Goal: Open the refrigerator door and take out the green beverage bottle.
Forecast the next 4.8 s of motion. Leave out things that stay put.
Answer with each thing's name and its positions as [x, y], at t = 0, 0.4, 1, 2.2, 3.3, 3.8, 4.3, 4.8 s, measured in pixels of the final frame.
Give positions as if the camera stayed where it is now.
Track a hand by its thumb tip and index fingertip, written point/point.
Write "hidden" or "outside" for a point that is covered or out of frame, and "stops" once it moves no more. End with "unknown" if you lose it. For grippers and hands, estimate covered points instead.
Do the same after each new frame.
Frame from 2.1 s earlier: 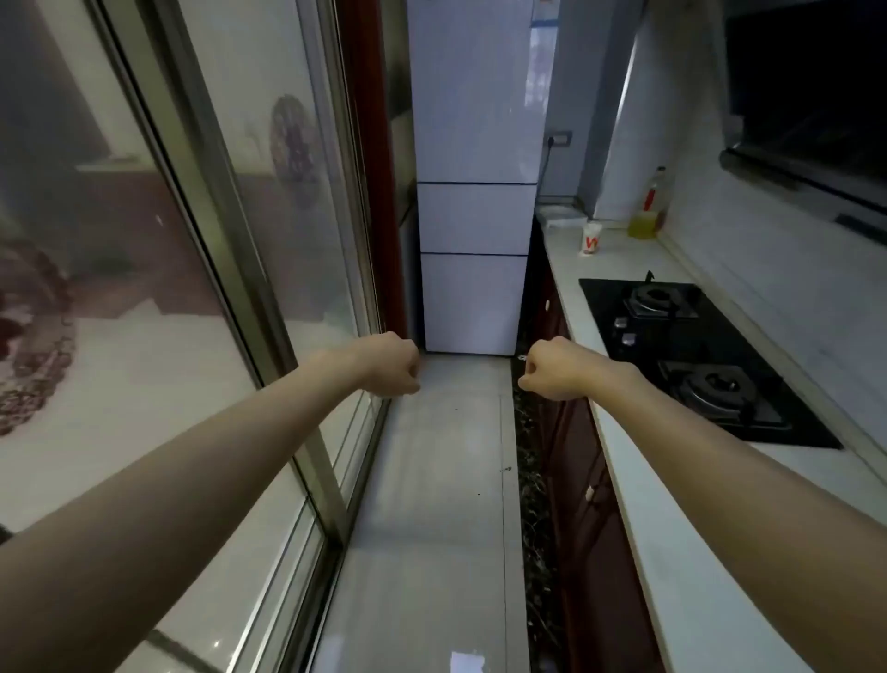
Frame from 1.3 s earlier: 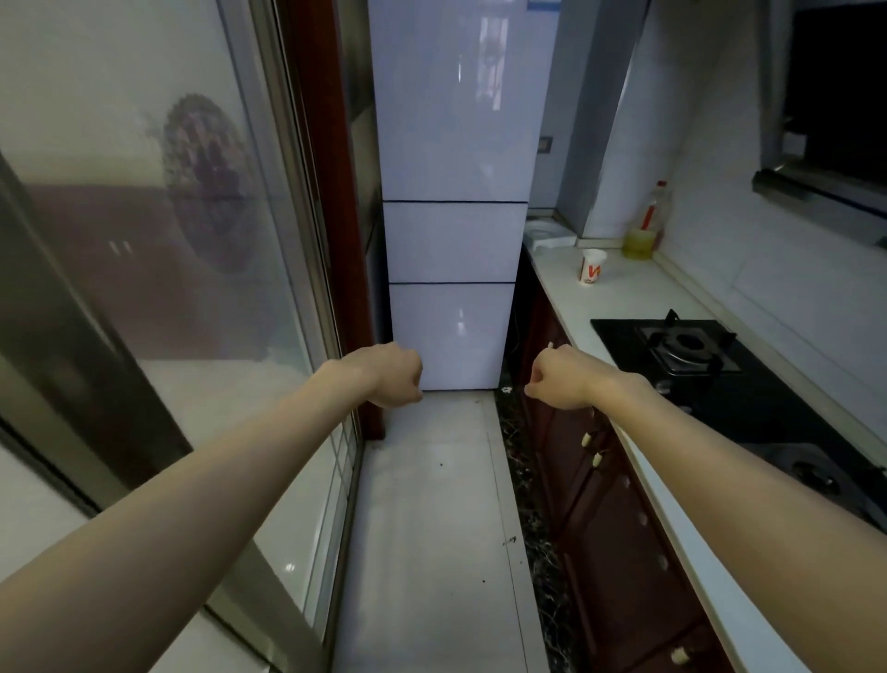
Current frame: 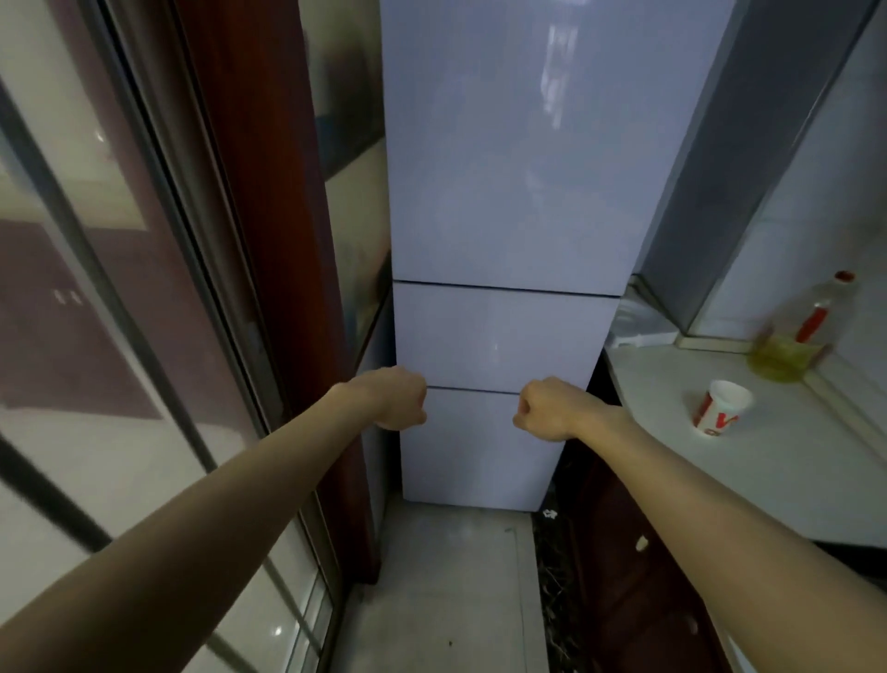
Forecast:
white upper refrigerator door: [534, 139] [534, 139] [534, 139] [484, 136] [507, 168] [559, 183] [663, 210] [734, 217]
left hand: [422, 407]/[399, 418] [422, 340]/[406, 344] [410, 283]/[397, 289] [390, 261]/[395, 258] [386, 286]/[400, 281] [424, 322]/[430, 324] [481, 337]/[478, 339] [518, 324]/[513, 324]
right hand: [515, 413]/[526, 417] [482, 343]/[495, 351] [441, 260]/[452, 265] [377, 218]/[391, 222] [392, 276]/[396, 277] [443, 324]/[454, 327] [509, 343]/[503, 315] [554, 331]/[555, 306]

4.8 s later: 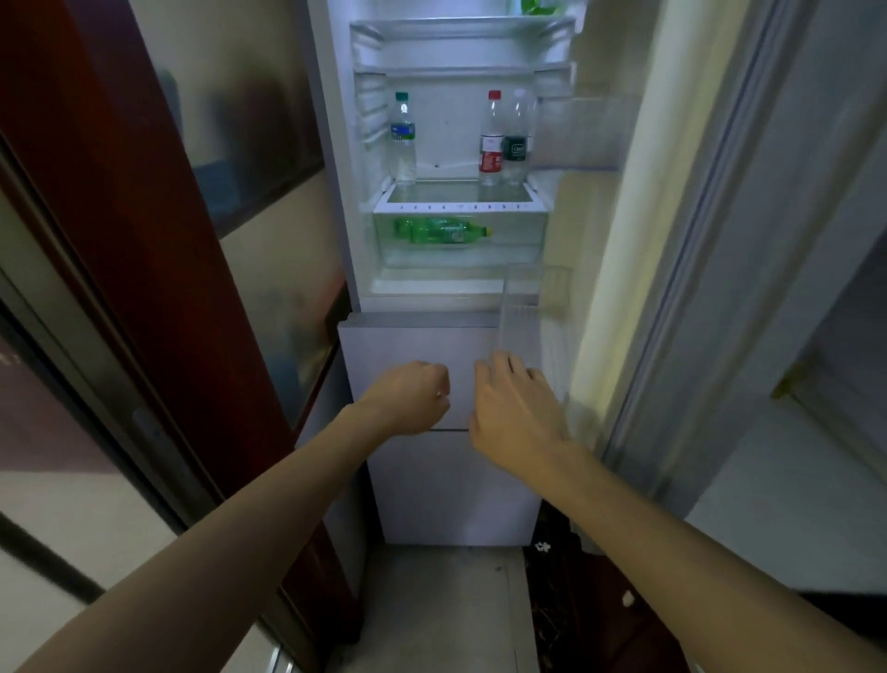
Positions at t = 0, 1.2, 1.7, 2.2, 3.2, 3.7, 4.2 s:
white upper refrigerator door: [679, 250] [721, 52] stops
large green beverage bottle: [539, 7] [539, 7] [539, 7] [539, 7] outside outside outside
left hand: [444, 389]/[442, 386] [444, 188]/[440, 194] [455, 103]/[453, 113] outside [517, 1]/outside outside [524, 29]/outside
right hand: [477, 402]/[480, 368] [497, 197]/[506, 206] [514, 156]/[518, 162] [521, 133]/[528, 145] [520, 145]/[528, 153] stops

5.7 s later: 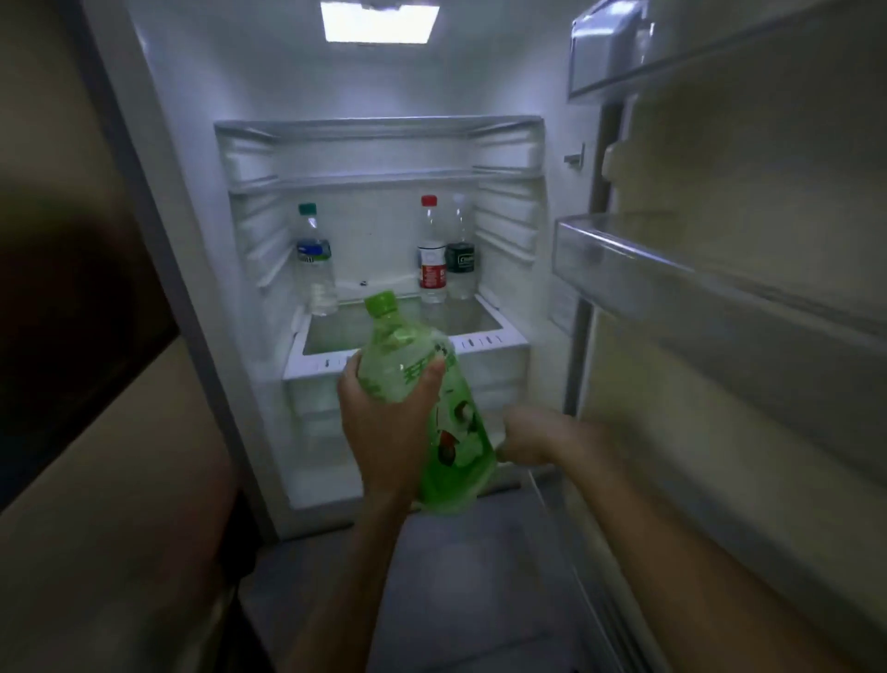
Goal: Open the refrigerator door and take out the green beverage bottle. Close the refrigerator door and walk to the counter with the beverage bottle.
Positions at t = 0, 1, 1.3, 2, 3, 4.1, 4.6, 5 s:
white upper refrigerator door: [735, 305] outside hidden hidden hidden [358, 383] [402, 432] [402, 432]
large green beverage bottle: [424, 409] outside hidden hidden hidden outside outside outside
green bottle cap: [381, 304] outside outside hidden hidden [177, 611] [245, 576] [452, 576]
left hand: [442, 358]/[382, 346] outside unknown
right hand: [498, 449]/[508, 448] outside/[631, 672] outside unknown

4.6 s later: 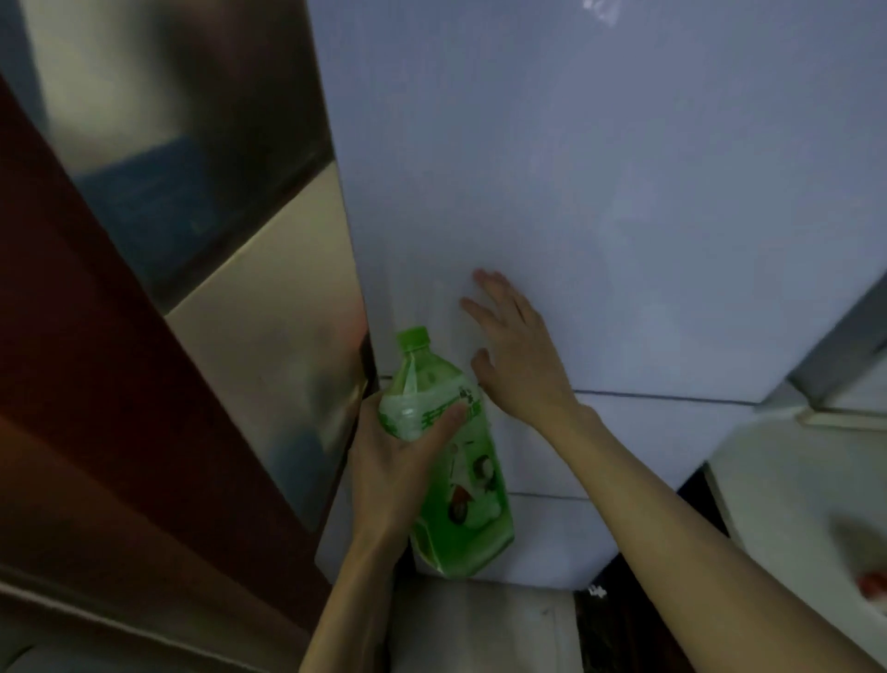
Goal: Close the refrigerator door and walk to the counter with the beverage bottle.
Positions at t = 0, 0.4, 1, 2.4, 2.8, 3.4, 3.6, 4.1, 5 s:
large green beverage bottle: [446, 462] [578, 520] [843, 581] outside outside hidden hidden hidden hidden
green bottle cap: [413, 339] [585, 398] outside outside outside hidden hidden hidden hidden
white and red paper cup: [874, 583] [874, 583] [874, 583] outside outside hidden hidden hidden hidden
left hand: [465, 405]/[419, 387] [623, 489]/[563, 441] outside/[845, 510] outside outside unknown
right hand: [486, 350]/[468, 298] [679, 469]/[668, 437] outside outside outside unknown

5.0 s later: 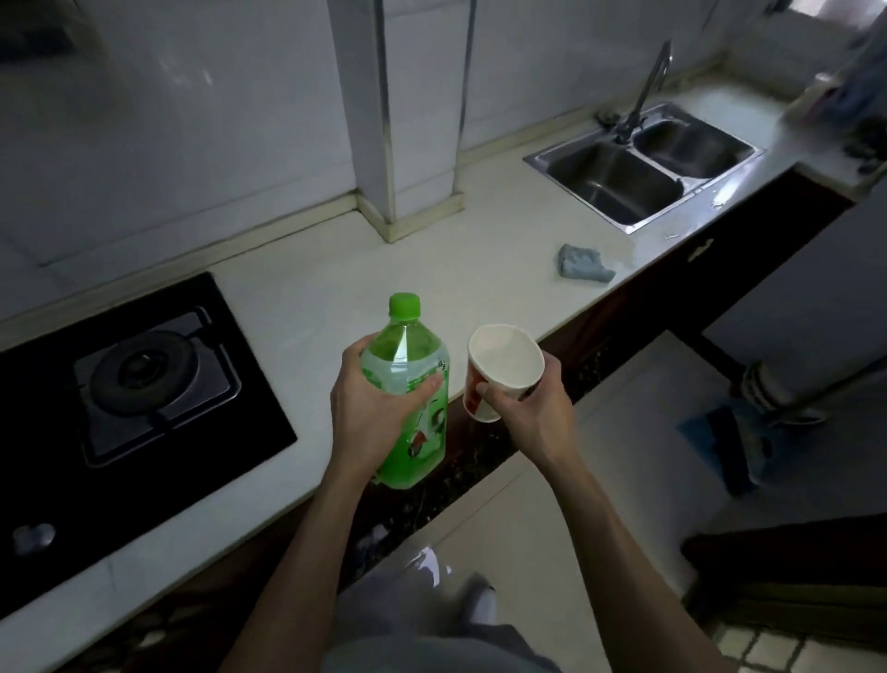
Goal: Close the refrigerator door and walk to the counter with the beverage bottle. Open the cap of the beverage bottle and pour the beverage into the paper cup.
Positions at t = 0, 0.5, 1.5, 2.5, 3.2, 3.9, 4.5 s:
large green beverage bottle: [405, 398] [438, 322] [445, 269] [464, 225] [445, 178] [446, 211] [451, 202]
green bottle cap: [405, 305] [428, 257] [414, 220] [460, 163] [439, 102] [448, 126] [455, 145]
white and red paper cup: [500, 369] [495, 285] [471, 250] stops
left hand: [441, 377]/[384, 336] [463, 305]/[415, 281] [459, 249]/[410, 249] [491, 213]/[443, 190] [482, 191]/[416, 157] [480, 219]/[424, 181] [483, 212]/[429, 169]
right hand: [482, 383]/[529, 347] [482, 298]/[510, 271] [464, 272]/[481, 242] [437, 158]/[480, 170] [420, 94]/[465, 100] [449, 120]/[481, 130] [431, 116]/[454, 139]

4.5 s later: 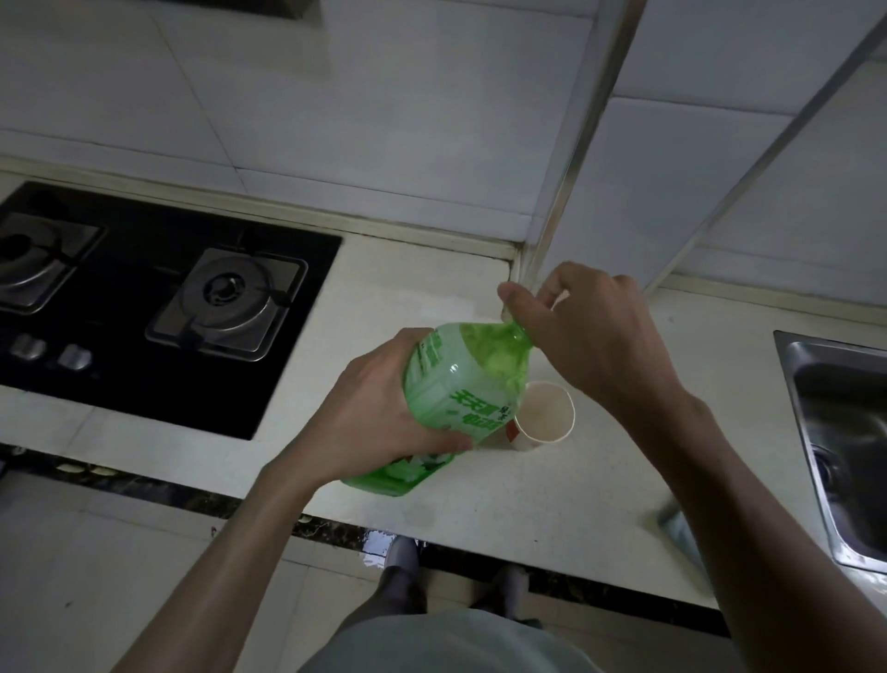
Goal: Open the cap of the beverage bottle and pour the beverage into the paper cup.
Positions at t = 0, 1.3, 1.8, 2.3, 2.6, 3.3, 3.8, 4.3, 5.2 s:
large green beverage bottle: [441, 402] [468, 405] [492, 402] [497, 400] [503, 399] [498, 404] [467, 417] [460, 427] [460, 429]
green bottle cap: [523, 330] [572, 328] [601, 343] [607, 335] [614, 339] [621, 330] [632, 399] [601, 425] [604, 429]
left hand: [473, 446]/[454, 339] [493, 452]/[488, 345] [510, 453]/[509, 345] [516, 453]/[514, 343] [524, 450]/[522, 342] [518, 453]/[514, 345] [486, 460]/[485, 367] [481, 466]/[476, 383] [482, 464]/[478, 385]
right hand: [504, 279]/[540, 317] [574, 329]/[559, 294] [600, 359]/[582, 323] [603, 346]/[574, 308] [617, 312]/[593, 314] [615, 346]/[598, 312] [623, 401]/[619, 387] [593, 426]/[591, 415] [597, 430]/[595, 418]

